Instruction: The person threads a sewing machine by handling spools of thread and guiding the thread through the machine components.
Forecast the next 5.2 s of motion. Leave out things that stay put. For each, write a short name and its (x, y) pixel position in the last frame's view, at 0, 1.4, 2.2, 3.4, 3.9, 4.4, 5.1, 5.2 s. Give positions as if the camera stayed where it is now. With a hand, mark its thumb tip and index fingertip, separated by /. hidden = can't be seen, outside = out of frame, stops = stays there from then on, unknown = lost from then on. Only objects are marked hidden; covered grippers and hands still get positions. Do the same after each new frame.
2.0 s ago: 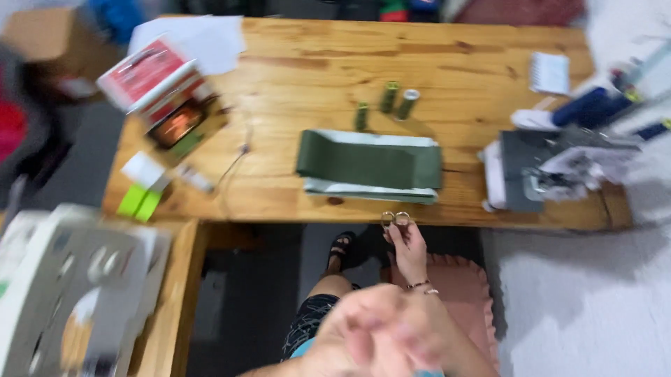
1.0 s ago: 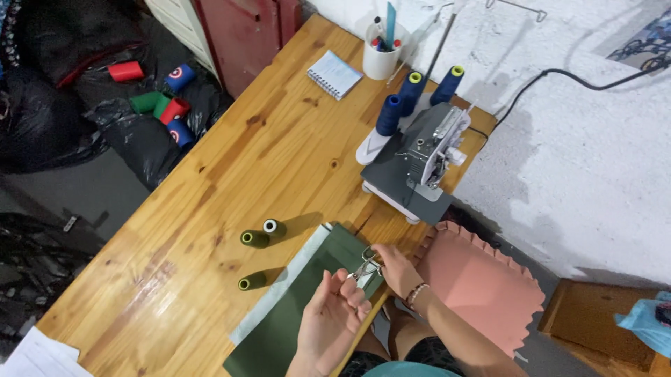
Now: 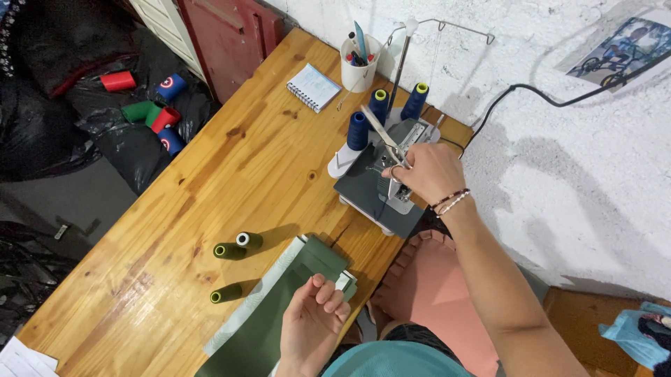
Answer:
metal scissors: (387, 141) (476, 137) (475, 149) (438, 157) (438, 157) (438, 157) hidden hidden
navy thread cone with blue core: (358, 131) (358, 131) (358, 131) (357, 129) (359, 96) (291, 115) (212, 372) outside
navy thread cone with yellow core: (377, 109) (377, 109) (377, 109) (377, 109) (377, 107) (326, 96) (245, 356) (223, 367)
navy thread cone with yellow core: (414, 102) (414, 102) (414, 102) (419, 95) (470, 138) (469, 168) (251, 340) (227, 354)
left hand: (311, 281)/(315, 288) (317, 275)/(322, 282) (339, 268)/(342, 277) (369, 137)/(354, 122) (377, 113)/(353, 97) (309, 92)/(294, 102) (232, 348)/(217, 349) (207, 360)/(195, 362)
right hand: (378, 173)/(421, 172) (458, 164)/(494, 182) (468, 166)/(478, 183) (418, 97)/(425, 81) (478, 135)/(489, 129) (476, 173)/(490, 160) (241, 370)/(236, 343) outside/(208, 355)

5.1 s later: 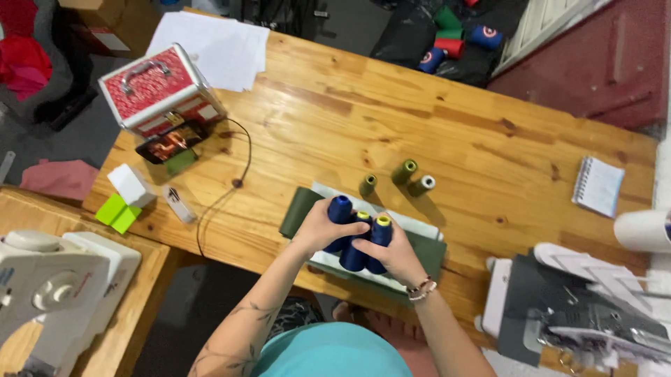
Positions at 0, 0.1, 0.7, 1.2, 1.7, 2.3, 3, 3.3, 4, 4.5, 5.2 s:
navy thread cone with blue core: (338, 218) (317, 205) (242, 85) (243, 91) stops
navy thread cone with yellow core: (356, 241) (337, 223) (270, 85) (261, 86) stops
navy thread cone with yellow core: (379, 244) (356, 225) (279, 86) (269, 88) (264, 104) stops
olive thread cone with white core: (420, 186) (420, 186) (420, 186) (420, 186) (420, 186) (420, 186) (420, 186) (420, 186) (427, 206) (466, 245) (472, 252)
left hand: (370, 230)/(355, 214) (346, 209)/(334, 197) (255, 85)/(245, 74) (257, 98)/(241, 77) (261, 134)/(243, 116) (292, 164)/(300, 146) (429, 285)/(438, 276) (441, 288)/(449, 277) (447, 265)/(436, 228) (483, 268)/(482, 231) (490, 280)/(491, 249)
right hand: (351, 244)/(367, 230) (329, 227)/(346, 207) (259, 91)/(269, 71) (251, 94)/(261, 72) (257, 114)/(270, 100) (301, 137)/(303, 131) (425, 279)/(419, 244) (447, 275)/(433, 240) (432, 206)/(443, 194) (499, 253)/(500, 253) (502, 273)/(502, 275)

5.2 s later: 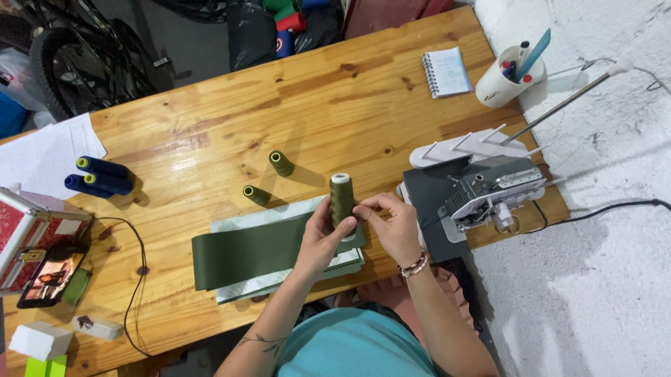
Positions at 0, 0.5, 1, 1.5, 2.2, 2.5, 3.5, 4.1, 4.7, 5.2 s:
olive thread cone with white core: (341, 201) (366, 218) (423, 192) (485, 201) (414, 238) (401, 263) (409, 270) (480, 285) (662, 165) (564, 147)
left hand: (353, 218)/(345, 191) (373, 236)/(369, 204) (432, 210)/(431, 178) (500, 226)/(499, 200) (416, 259)/(420, 233) (401, 285)/(410, 256) (407, 288)/(420, 261) (480, 307)/(492, 274) (613, 240)/(621, 218) (564, 237)/(568, 227)
right hand: (354, 207)/(359, 208) (416, 202)/(411, 214) (534, 227)/(524, 220) (609, 251)/(591, 244) (489, 262)/(478, 258) (466, 284)/(463, 285) (473, 291)/(468, 289) (553, 299)/(542, 297) (655, 181)/(646, 181) (561, 161)/(558, 161)

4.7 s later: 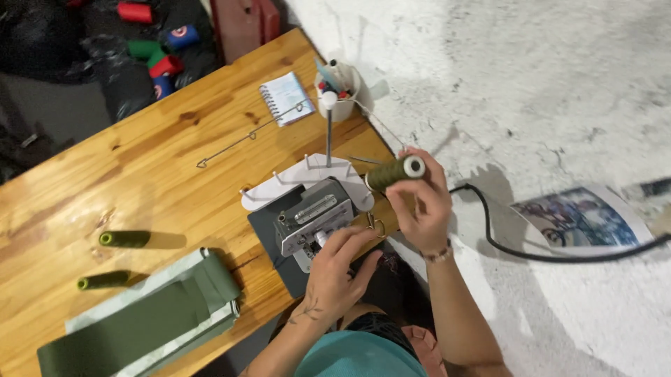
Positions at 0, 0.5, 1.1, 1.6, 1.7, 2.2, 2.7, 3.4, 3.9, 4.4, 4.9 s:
olive thread cone with white core: (395, 173) (352, 162) stops
left hand: (378, 253)/(379, 231) (339, 261)/(343, 250) (362, 173)/(369, 143) (370, 180)/(374, 181) (364, 177)/(370, 178) (364, 192)/(370, 194) (364, 128)/(356, 105) (316, 133)/(329, 134) (324, 122)/(328, 116) (375, 119)/(357, 105) (349, 134)/(349, 131)
right hand: (391, 191)/(390, 189) (351, 176)/(353, 175) (392, 165)/(383, 167) (411, 178)/(400, 176) (410, 185)/(401, 184) (371, 190)/(373, 187) (403, 161)/(403, 167) (375, 109)/(375, 109) (369, 103)/(370, 101) (368, 104)/(366, 101) (384, 120)/(386, 113)

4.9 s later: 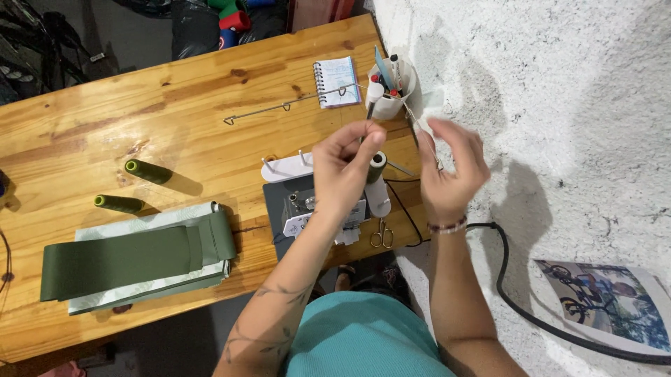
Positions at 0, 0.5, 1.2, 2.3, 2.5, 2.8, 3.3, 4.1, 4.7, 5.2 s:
left hand: (381, 135)/(383, 131) (379, 174)/(378, 174) (349, 135)/(376, 145) (398, 147)/(422, 144) (402, 152)/(420, 161) (398, 160)/(410, 167) (389, 157)/(401, 167) (389, 175)/(390, 196) (338, 168)/(354, 191) (388, 211)/(390, 219)
right hand: (423, 131)/(427, 124) (409, 179)/(418, 182) (371, 205)/(369, 216) (409, 144)/(413, 134) (410, 152)/(409, 144) (403, 157)/(403, 149) (393, 162)/(395, 150) (393, 172)/(395, 169) (399, 201)/(396, 204) (399, 216)/(396, 225)

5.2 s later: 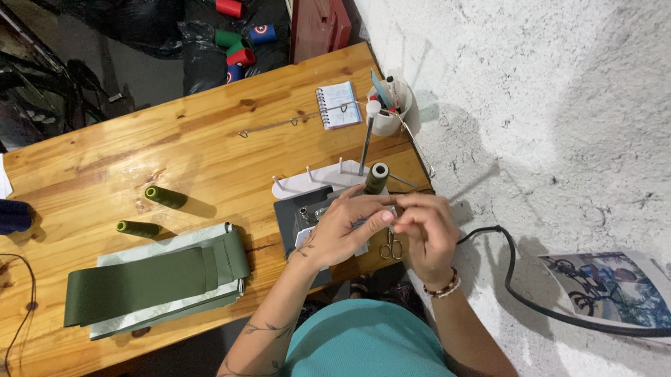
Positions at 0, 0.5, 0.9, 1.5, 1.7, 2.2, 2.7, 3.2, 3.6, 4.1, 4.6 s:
left hand: (391, 212)/(394, 222) (389, 222)/(396, 216) (385, 215)/(394, 208) (389, 216)/(390, 215) (384, 211)/(386, 215) (382, 205)/(383, 206) (378, 198)/(377, 197) (377, 201)/(381, 196) (370, 194)/(377, 191) (381, 193)/(384, 196) (385, 197)/(392, 198)
right hand: (402, 218)/(400, 227) (400, 200)/(398, 208) (403, 198)/(397, 208) (412, 202)/(405, 198) (381, 228)/(394, 212) (390, 204)/(392, 204) (433, 201)/(427, 205) (440, 198)/(434, 200) (447, 197)/(440, 201) (404, 203)/(404, 206) (404, 201)/(401, 201)

